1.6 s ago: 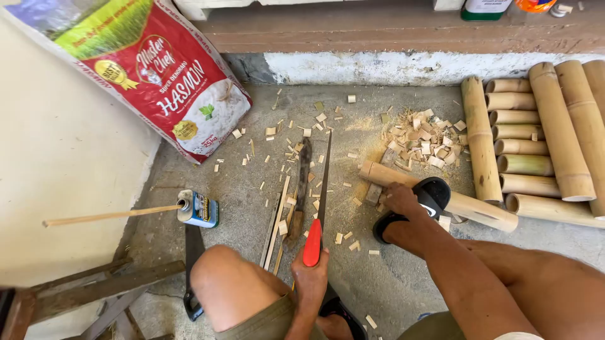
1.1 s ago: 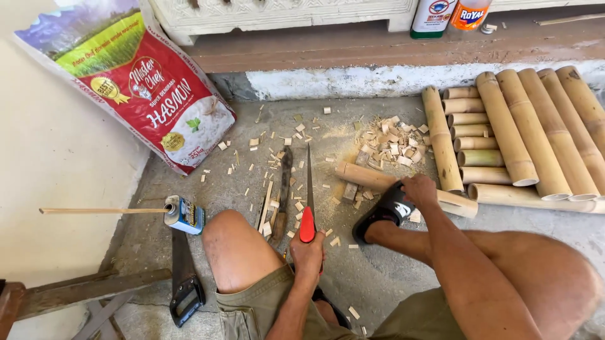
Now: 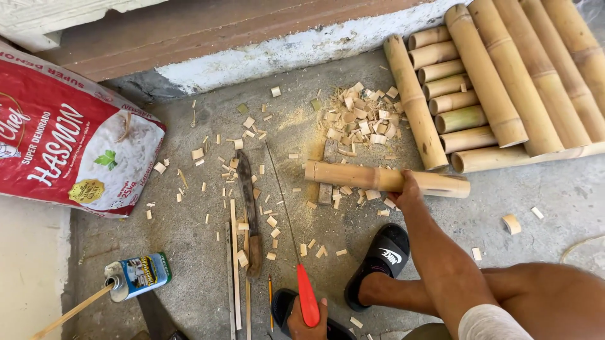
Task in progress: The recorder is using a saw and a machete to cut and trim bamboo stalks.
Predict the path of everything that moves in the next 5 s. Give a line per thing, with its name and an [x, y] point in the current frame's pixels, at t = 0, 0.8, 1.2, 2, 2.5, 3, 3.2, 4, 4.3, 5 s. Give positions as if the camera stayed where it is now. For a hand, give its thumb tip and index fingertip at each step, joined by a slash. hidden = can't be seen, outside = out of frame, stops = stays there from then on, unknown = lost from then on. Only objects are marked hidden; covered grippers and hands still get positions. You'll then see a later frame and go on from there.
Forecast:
red-handled hand saw: [296, 250] [287, 250] [290, 250] [296, 241] [295, 240] [296, 242] [297, 243] [266, 256] [274, 242] [298, 219]
slotted bamboo tube: [388, 179] [412, 118] [377, 169] [387, 179] [390, 181] [390, 181] [390, 181] [389, 193] [391, 187] [394, 185]
small gray wooden block: [327, 168] [327, 168] [327, 168] [327, 168] [333, 176] [339, 179] [343, 182] [340, 188] stops
left hand: [324, 301]/[311, 295] [318, 301]/[309, 305] [320, 300]/[310, 301] [326, 297]/[314, 293] [326, 296]/[315, 293] [328, 298]/[317, 296] [329, 299]/[317, 298] [280, 321]/[271, 314] [287, 321]/[274, 322] [301, 289]/[291, 289]
right hand: [404, 168]/[403, 181] [392, 117]/[418, 83] [369, 179]/[370, 155] [354, 185]/[354, 165] [326, 191]/[344, 195] [330, 191]/[341, 209] [332, 196]/[345, 208] [360, 170]/[372, 170] [352, 182]/[358, 161] [354, 191]/[355, 167]

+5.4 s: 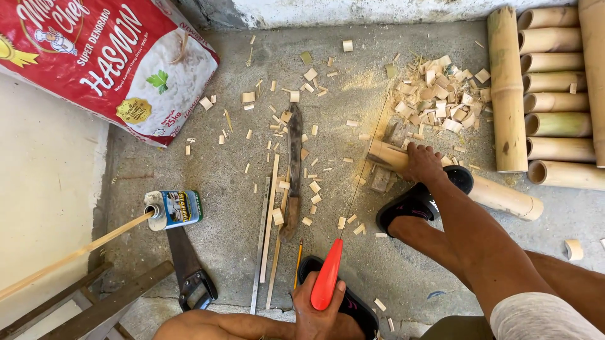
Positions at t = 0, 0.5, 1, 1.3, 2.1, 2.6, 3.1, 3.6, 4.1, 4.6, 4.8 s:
red-handled hand saw: [352, 208] [354, 210] [356, 215] [356, 216] [356, 217] [357, 218] [352, 239] [357, 218] [365, 198] [375, 179] [374, 178]
left hand: [342, 283]/[331, 280] [347, 284]/[336, 279] [347, 286]/[337, 278] [348, 287]/[338, 279] [348, 287]/[339, 279] [348, 288]/[340, 284] [347, 292]/[340, 287] [345, 288]/[340, 279] [357, 265]/[348, 266] [365, 238]/[360, 238] [363, 238]/[358, 240]
right hand: [400, 174]/[411, 153] [394, 176]/[406, 152] [391, 175]/[405, 149] [386, 159]/[390, 150] [381, 154]/[400, 150] [382, 152]/[400, 150] [382, 152]/[400, 149] [383, 151]/[403, 148] [383, 152]/[404, 146] [384, 158]/[402, 148] [410, 124]/[413, 114]

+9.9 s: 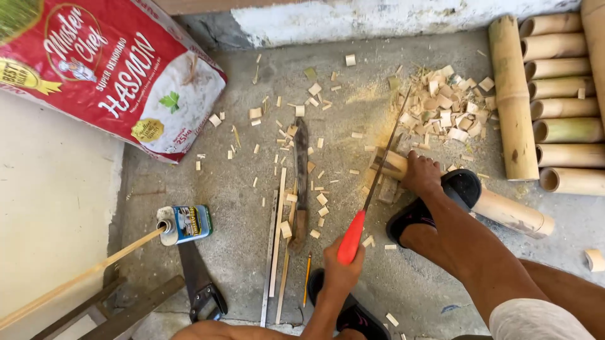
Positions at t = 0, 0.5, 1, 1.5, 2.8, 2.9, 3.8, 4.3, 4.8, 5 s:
red-handled hand saw: [373, 187] [374, 182] [372, 178] [375, 177] [376, 180] [367, 208] [374, 176] [355, 241] [352, 245] [375, 186]
left hand: [359, 250]/[352, 251] [363, 242]/[359, 245] [358, 240]/[352, 245] [367, 237]/[359, 244] [366, 243]/[360, 245] [355, 278]/[351, 268] [362, 237]/[358, 236] [350, 295]/[345, 284] [351, 292]/[345, 285] [363, 260]/[357, 262]

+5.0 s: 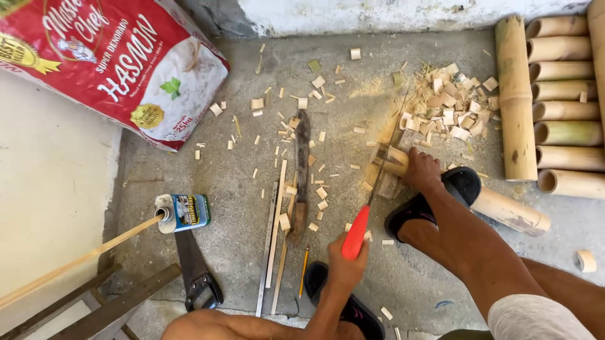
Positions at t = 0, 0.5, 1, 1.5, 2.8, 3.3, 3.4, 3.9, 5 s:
red-handled hand saw: [377, 181] [374, 181] [370, 199] [366, 204] [373, 178] [371, 173] [362, 211] [361, 218] [360, 231]
left hand: [362, 254]/[356, 255] [362, 242]/[360, 242] [357, 266]/[352, 262] [352, 272]/[348, 267] [361, 239]/[356, 239] [363, 239]/[355, 241] [348, 282]/[341, 274] [345, 287]/[342, 274] [346, 304]/[341, 300]

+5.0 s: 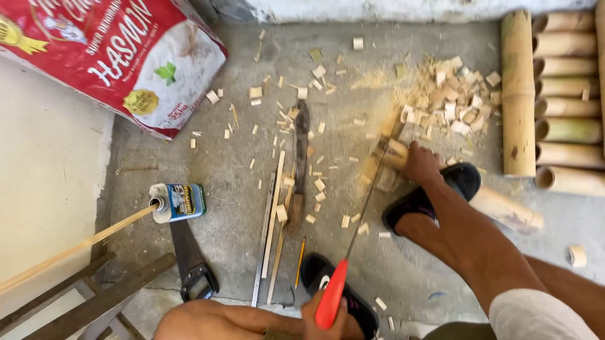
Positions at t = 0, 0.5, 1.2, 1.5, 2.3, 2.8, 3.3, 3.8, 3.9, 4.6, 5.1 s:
red-handled hand saw: [357, 229] [344, 190] [337, 207] [337, 208] [344, 208] [359, 206] [367, 195] [356, 225] [354, 231] [368, 198] [356, 222]
left hand: [342, 302]/[337, 298] [328, 277]/[320, 262] [324, 283]/[316, 265] [327, 279]/[320, 255] [330, 277]/[323, 277] [343, 272]/[336, 270] [352, 260]/[344, 258] [340, 298]/[334, 283] [336, 306]/[331, 299] [352, 266]/[345, 263] [349, 268]/[340, 269]

